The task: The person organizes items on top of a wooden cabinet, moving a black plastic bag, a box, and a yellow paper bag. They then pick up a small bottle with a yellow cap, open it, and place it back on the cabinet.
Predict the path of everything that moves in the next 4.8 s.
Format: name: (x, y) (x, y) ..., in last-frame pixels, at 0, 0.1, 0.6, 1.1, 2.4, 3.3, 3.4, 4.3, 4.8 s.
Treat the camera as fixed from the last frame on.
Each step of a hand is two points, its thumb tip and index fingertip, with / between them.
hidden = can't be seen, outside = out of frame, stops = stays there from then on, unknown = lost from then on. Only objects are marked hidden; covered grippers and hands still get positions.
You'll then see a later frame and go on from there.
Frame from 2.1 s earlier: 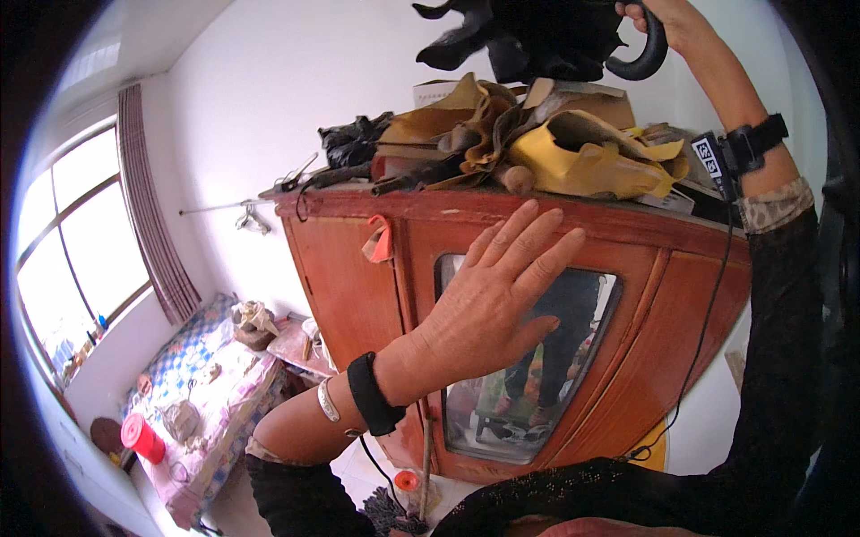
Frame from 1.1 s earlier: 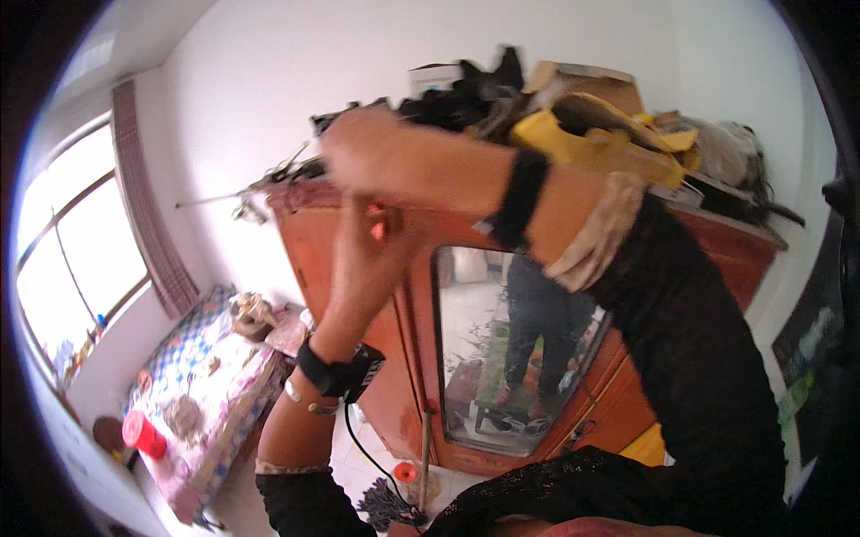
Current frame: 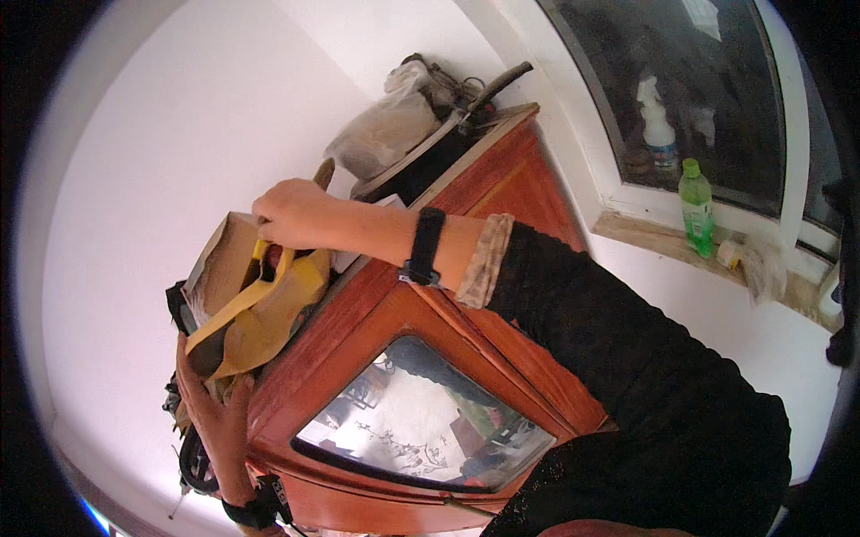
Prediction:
yellow bag: (262, 311) (261, 309) (274, 301) (272, 303) (279, 296) (270, 312) (273, 306) (280, 294) (280, 294)
long brown strip: (322, 177) (322, 177) (298, 197) (315, 185) (300, 181) (312, 184) (312, 184) hidden hidden
left hand: (238, 382)/(184, 333) (238, 366)/(193, 327) (252, 375)/(238, 365) (221, 355)/(204, 333) (241, 267)/(201, 226) (257, 362)/(232, 309) (259, 352)/(236, 299) (360, 506)/(324, 490) (225, 462)/(220, 453)
right hand: (264, 233)/(270, 224) (264, 232)/(274, 222) (289, 180)/(295, 176) (312, 155)/(315, 151) (288, 147)/(296, 141) (309, 277)/(283, 264) (314, 259)/(292, 252) (373, 223)/(366, 187) (374, 225)/(376, 192)

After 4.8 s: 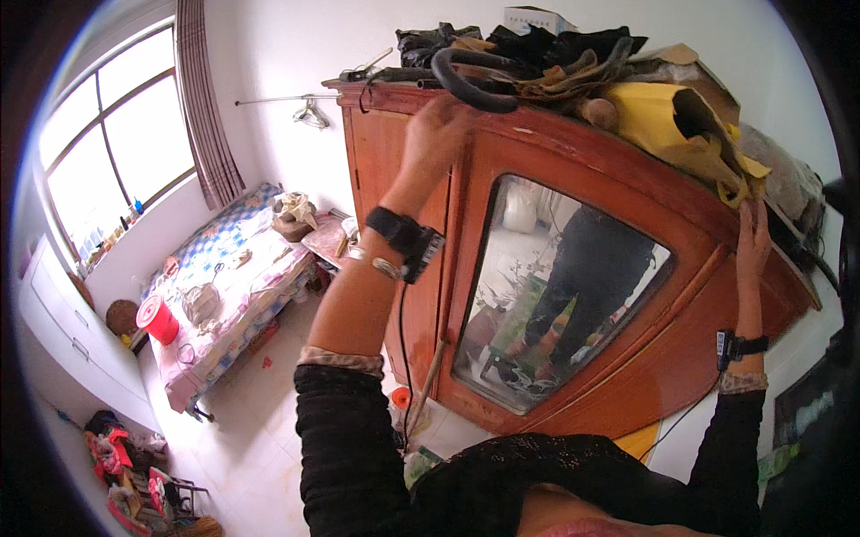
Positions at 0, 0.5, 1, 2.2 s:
left hand: (474, 110)/(468, 100) (551, 102)/(547, 99) (488, 160)/(491, 147) (419, 78)/(415, 64)
right hand: (748, 205)/(758, 194) (752, 216)/(760, 199) (758, 222)/(767, 207) (761, 223)/(771, 210)

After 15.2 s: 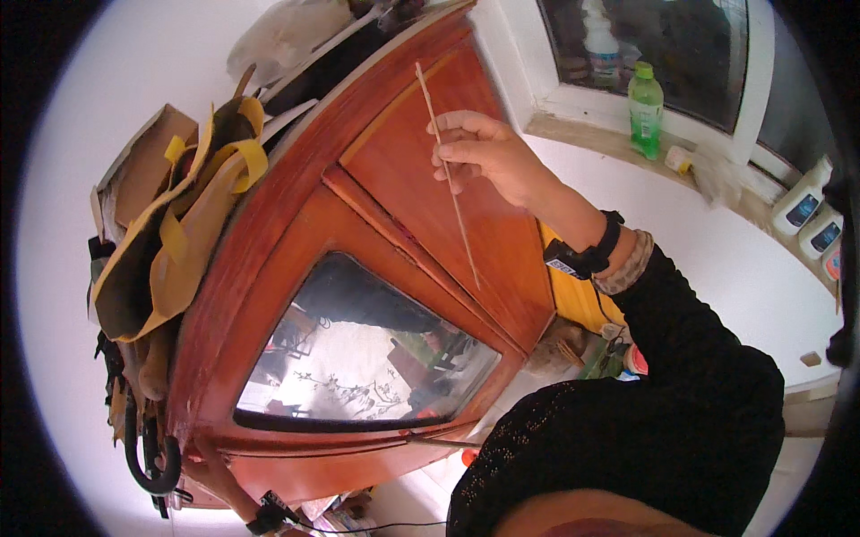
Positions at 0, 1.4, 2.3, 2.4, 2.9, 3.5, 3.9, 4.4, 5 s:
thin wooden stick: (447, 175) (448, 291) (463, 286) (463, 288) (465, 285) (505, 253) (511, 226) (439, 194) (444, 207)
small bottle with yellow cap: (685, 162) (685, 162) (685, 162) (685, 162) (685, 162) (685, 162) (685, 162) (681, 145) (689, 150)
clear plastic bag: (719, 180) (719, 180) (719, 180) (719, 180) (719, 180) (719, 180) (719, 180) (711, 158) (712, 161)
left hand: (190, 437)/(177, 440) (471, 362)/(482, 365) (472, 363)/(481, 355) (472, 365)/(480, 356) (471, 368)/(482, 364) (469, 352)/(475, 355) (442, 305)/(447, 307) (372, 265)/(375, 265) (366, 265)/(367, 263)
right hand: (445, 146)/(433, 134) (451, 233)/(444, 231) (473, 209)/(461, 192) (474, 209)/(463, 192) (473, 213)/(461, 192) (502, 201)/(489, 184) (623, 176)/(624, 162) (676, 163)/(688, 138) (697, 156)/(697, 136)

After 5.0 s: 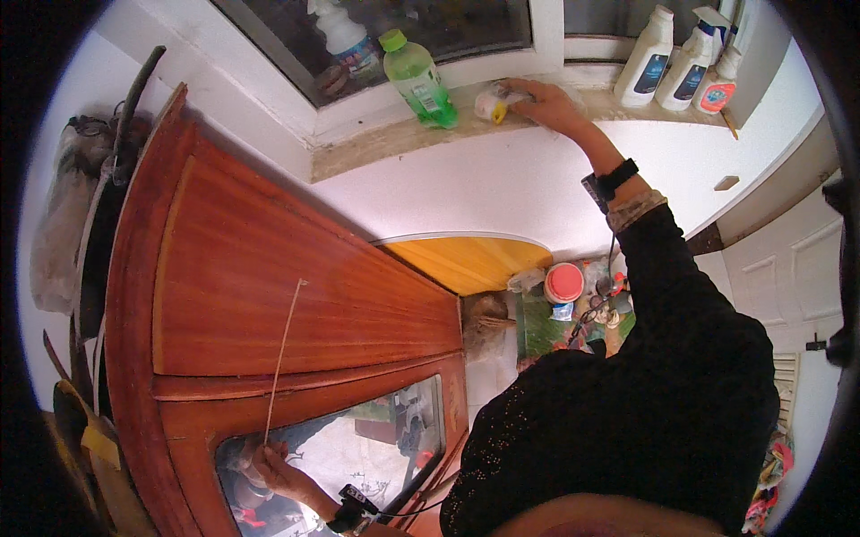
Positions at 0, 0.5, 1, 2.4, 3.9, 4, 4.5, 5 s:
thin wooden stick: (279, 362) (279, 362) (263, 361) (292, 351) (342, 281) (328, 289) (305, 330) (303, 306)
small bottle with yellow cap: (504, 106) (526, 95) (473, 134) (355, 261) (405, 366) (402, 372) (401, 389) (409, 381)
clear plastic bag: (537, 105) (539, 102) (479, 139) (362, 265) (404, 307) (393, 319) (380, 345) (406, 330)
left hand: (264, 451)/(264, 444) (262, 453)/(263, 446) (267, 455)/(270, 449) (328, 462)/(333, 454) (361, 371)/(370, 355) (359, 372)/(367, 353) (413, 375)/(380, 365) (416, 365)/(392, 347)
right hand: (516, 107)/(506, 84) (528, 82)/(514, 87) (474, 109)/(437, 128) (331, 241)/(326, 273) (418, 354)/(372, 353) (411, 362)/(365, 359) (391, 375)/(351, 363) (393, 325)/(369, 324)

